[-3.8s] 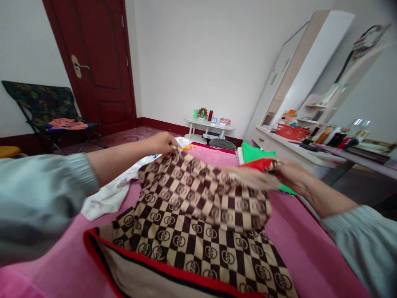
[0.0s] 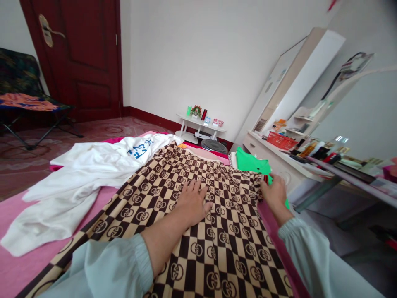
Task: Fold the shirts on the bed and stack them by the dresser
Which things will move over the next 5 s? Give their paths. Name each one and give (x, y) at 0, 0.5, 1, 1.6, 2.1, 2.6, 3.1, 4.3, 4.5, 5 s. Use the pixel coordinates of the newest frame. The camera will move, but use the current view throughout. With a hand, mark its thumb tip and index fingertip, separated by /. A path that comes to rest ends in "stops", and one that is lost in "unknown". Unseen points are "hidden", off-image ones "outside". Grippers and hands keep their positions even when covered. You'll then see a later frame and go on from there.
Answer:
brown checkered shirt with red trim: (189, 215) (185, 212) (181, 210) (188, 231) stops
left hand: (214, 201)/(208, 186) (214, 200)/(208, 186) (215, 200)/(208, 186) (213, 201)/(206, 186) (196, 178)/(195, 168) (196, 192)/(193, 181) (220, 229)/(214, 197) (199, 193)/(192, 180) (203, 193)/(197, 176) (202, 199)/(199, 183)
right hand: (262, 179)/(269, 173) (230, 171)/(230, 163) (227, 173)/(225, 172) (186, 157)/(186, 154) (221, 168)/(222, 161) (216, 196)/(219, 186) (219, 197)/(219, 187) (223, 197)/(223, 187) (221, 195)/(226, 184) (214, 201)/(216, 187)

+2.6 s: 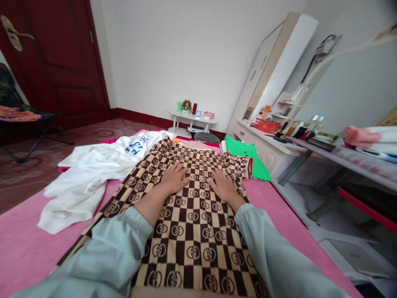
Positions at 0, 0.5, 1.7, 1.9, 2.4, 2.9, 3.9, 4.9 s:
left hand: (191, 177)/(188, 169) (213, 201)/(207, 180) (194, 177)/(187, 168) (197, 177)/(191, 164) (197, 181)/(194, 170) (203, 189)/(202, 177) stops
right hand: (209, 179)/(212, 171) (212, 179)/(212, 172) (215, 179)/(215, 171) (213, 177)/(218, 168) (208, 182)/(209, 172) (211, 195)/(209, 183) outside (212, 209)/(208, 208)

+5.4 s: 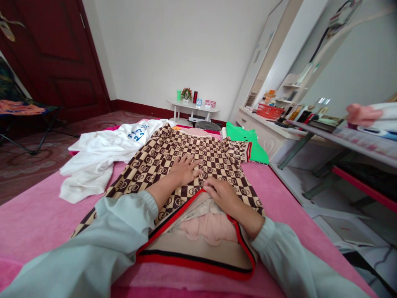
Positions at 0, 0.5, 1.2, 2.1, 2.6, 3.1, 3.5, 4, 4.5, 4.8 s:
left hand: (202, 170)/(200, 161) (202, 170)/(200, 161) (202, 170)/(201, 160) (202, 170)/(200, 160) (192, 163)/(194, 155) (161, 138)/(158, 128) (161, 139)/(157, 135) (170, 142)/(171, 143) (162, 132)/(160, 135) (152, 124)/(151, 126)
right hand: (206, 187)/(205, 189) (217, 191)/(211, 186) (220, 171)/(213, 169) unknown

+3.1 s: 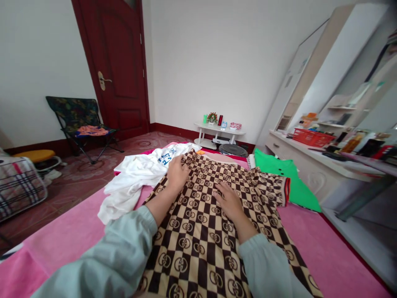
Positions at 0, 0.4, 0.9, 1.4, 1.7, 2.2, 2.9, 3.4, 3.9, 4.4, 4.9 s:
brown checkered shirt with red trim: (208, 215) (207, 213) (206, 213) (205, 215) (204, 214) (219, 220) (218, 221) (231, 220) (225, 218) (226, 208) (225, 203)
left hand: (185, 165)/(184, 155) (185, 165)/(182, 161) (193, 169)/(194, 169) (187, 158)/(185, 160) (179, 151)/(178, 152) (228, 186)/(224, 172) (173, 248)/(172, 245) (248, 288)/(244, 264) (225, 203)/(221, 187) (232, 218)/(227, 198) (231, 217)/(226, 195)
right hand: (216, 192)/(216, 186) (216, 192)/(215, 185) (217, 192)/(215, 185) (217, 193)/(215, 186) (217, 191)/(216, 186) (232, 184)/(232, 179) (222, 183)/(222, 177) (237, 176)/(237, 176) (227, 181)/(227, 175) (233, 173)/(232, 167) (209, 162)/(211, 158)

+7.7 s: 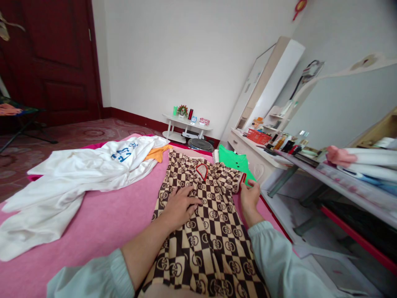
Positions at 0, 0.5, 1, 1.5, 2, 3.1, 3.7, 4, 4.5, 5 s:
brown checkered shirt with red trim: (198, 215) (201, 217) (201, 217) (201, 217) (201, 220) (200, 215) (192, 225) (192, 226) (189, 224) (188, 211)
left hand: (195, 206)/(202, 202) (194, 206)/(201, 204) (192, 207)/(201, 205) (186, 204)/(191, 210) (183, 205)/(190, 214) (188, 199)/(199, 190) (185, 189)/(186, 179) (185, 190)/(188, 181) (185, 188)/(189, 181) (187, 192)/(190, 183)
right hand: (243, 182)/(244, 179) (217, 201)/(211, 195) (219, 208)/(212, 206) (230, 206)/(222, 208) (233, 190)/(232, 185) (236, 176)/(237, 172) (214, 207)/(213, 203) (244, 272)/(249, 272) outside (202, 185)/(200, 186)

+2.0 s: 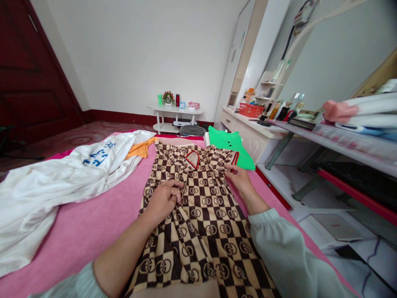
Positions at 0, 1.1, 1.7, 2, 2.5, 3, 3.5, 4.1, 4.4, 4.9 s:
brown checkered shirt with red trim: (195, 207) (193, 203) (183, 215) (186, 215) (172, 219) (179, 202) (187, 192) (185, 192) (182, 192) (186, 193)
left hand: (172, 198)/(180, 205) (176, 191)/(187, 178) (171, 181)/(172, 170) (172, 182)/(173, 172) (170, 180)/(175, 171) (175, 184)/(177, 174) (176, 185)/(180, 173) (176, 186)/(180, 176) (176, 186)/(181, 176) (175, 186)/(181, 179)
right hand: (225, 171)/(224, 166) (226, 156)/(227, 152) (202, 194)/(202, 190) (240, 252)/(244, 251) outside (188, 173)/(187, 174) (199, 148)/(197, 148) (175, 150)/(175, 149) (171, 146)/(169, 146) (191, 147)/(192, 143)

